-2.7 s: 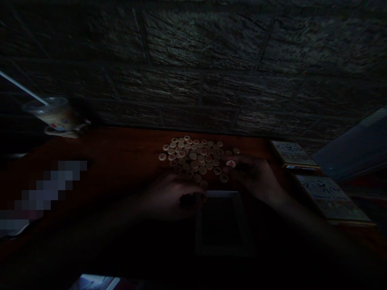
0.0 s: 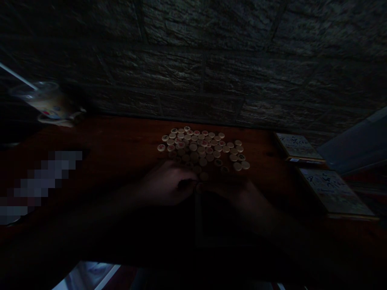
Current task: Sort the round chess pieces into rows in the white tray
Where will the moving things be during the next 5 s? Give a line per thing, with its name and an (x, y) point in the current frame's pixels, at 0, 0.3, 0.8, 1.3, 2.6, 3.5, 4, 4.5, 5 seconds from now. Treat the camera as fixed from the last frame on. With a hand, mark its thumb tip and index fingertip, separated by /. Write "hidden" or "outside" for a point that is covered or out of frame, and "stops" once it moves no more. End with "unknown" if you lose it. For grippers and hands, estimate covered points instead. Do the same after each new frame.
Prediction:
right hand: (211, 195)/(198, 189) (212, 196)/(199, 190) (212, 196)/(197, 190) (211, 196)/(198, 189) (212, 194)/(197, 189) (213, 193)/(200, 186) (213, 194)/(200, 188) (211, 195)/(198, 189) (218, 184)/(213, 180)

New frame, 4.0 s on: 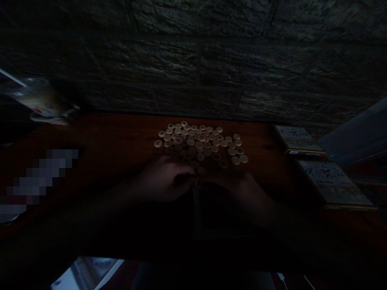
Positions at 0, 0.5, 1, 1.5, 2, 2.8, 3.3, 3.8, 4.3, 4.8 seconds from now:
round wooden chess piece with black character: (216, 157) (216, 157) (216, 157) (216, 157) (216, 157) (215, 158) (209, 160) (209, 161) (209, 162) (206, 163)
left hand: (191, 180)/(196, 181) (190, 180)/(196, 181) (189, 176)/(194, 178) (189, 167)/(190, 172) (190, 167)/(194, 171) stops
right hand: (211, 188)/(197, 183) (209, 190)/(196, 184) (216, 178)/(211, 175) (236, 147)/(231, 146) (226, 156)/(221, 154) (217, 162)/(211, 159) (217, 165)/(211, 160) (210, 164)/(206, 164) (216, 164)/(211, 162) (217, 163)/(212, 159)

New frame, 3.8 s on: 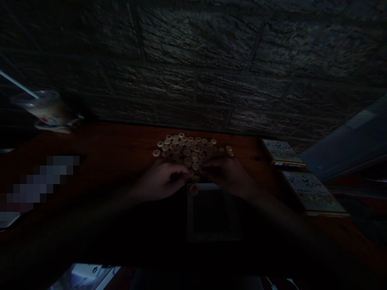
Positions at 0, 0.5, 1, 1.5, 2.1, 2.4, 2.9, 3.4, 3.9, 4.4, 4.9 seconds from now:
round wooden chess piece with black character: (203, 170) (203, 172) (200, 172) (200, 172) (201, 172) (205, 170) (208, 185) (203, 189) hidden hidden hidden
left hand: (187, 177)/(189, 182) (185, 178)/(188, 183) (185, 178)/(188, 183) (186, 178)/(188, 183) (185, 178)/(188, 182) (185, 177)/(188, 181) (184, 177)/(187, 181) (184, 177)/(187, 181) (186, 187)/(189, 188) (186, 191)/(193, 192) (186, 191)/(192, 192)
right hand: (204, 173)/(200, 173) (209, 174)/(205, 171) (210, 172)/(205, 168) (201, 175)/(198, 174) (201, 173)/(204, 172) (207, 172)/(207, 171) (213, 194)/(202, 185) (210, 197)/(198, 193) (209, 196)/(200, 190) (208, 194)/(201, 191) (209, 195)/(197, 191)

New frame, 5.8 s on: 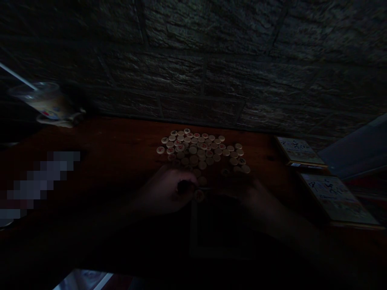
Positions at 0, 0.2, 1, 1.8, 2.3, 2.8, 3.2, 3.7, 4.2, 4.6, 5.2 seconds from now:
left hand: (192, 189)/(196, 193) (192, 188)/(195, 192) (178, 152)/(179, 156) (190, 166)/(192, 165) (205, 167)/(206, 167) (204, 168)/(204, 167) (204, 166)/(207, 166) (200, 159)/(206, 161) (186, 157)/(193, 156) (200, 167)/(203, 162) (203, 167)/(205, 165)
right hand: (217, 201)/(206, 196) (217, 201)/(208, 199) (245, 153)/(241, 156) (229, 165)/(223, 159) (220, 164)/(211, 164) (221, 168)/(212, 165) (219, 165)/(210, 165) (228, 161)/(216, 158) (241, 156)/(233, 151) (234, 160)/(225, 157) (234, 162)/(223, 158)

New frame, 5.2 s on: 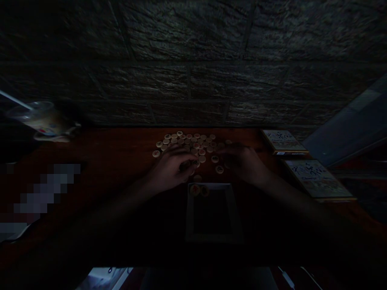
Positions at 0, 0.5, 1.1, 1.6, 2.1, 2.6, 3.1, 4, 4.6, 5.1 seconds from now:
round wooden chess piece with red character: (215, 159) (215, 161) (217, 161) (216, 158) (215, 173) (215, 181) (209, 189) (205, 189) stops
left hand: (197, 165)/(199, 163) (195, 165)/(198, 163) (189, 161)/(193, 160) (194, 171)/(198, 167) (198, 198)/(201, 185) (203, 192)/(201, 190) (200, 197)/(201, 189) (198, 194)/(202, 188) stops
right hand: (225, 157)/(214, 155) (220, 163)/(206, 161) (218, 164)/(213, 164) (218, 161)/(214, 158) (219, 183)/(213, 175) (219, 192)/(211, 184) (212, 194)/(206, 192) (211, 194)/(204, 193) stops

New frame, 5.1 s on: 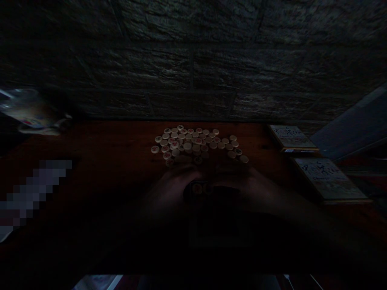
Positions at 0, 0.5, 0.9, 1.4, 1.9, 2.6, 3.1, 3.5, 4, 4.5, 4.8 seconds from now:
left hand: (200, 194)/(206, 185) (181, 158)/(177, 168) (178, 154)/(170, 165) (181, 156)/(174, 167) (183, 157)/(177, 167) (179, 159)/(185, 160) (182, 159)/(186, 162) stops
right hand: (215, 195)/(206, 191) (238, 153)/(238, 163) (241, 142)/(247, 155) (238, 144)/(243, 157) (238, 144)/(242, 157) (238, 144)/(242, 157) (231, 150)/(233, 157) (219, 169)/(220, 162) (222, 167)/(224, 168) (223, 167)/(221, 166) (223, 163)/(223, 161)

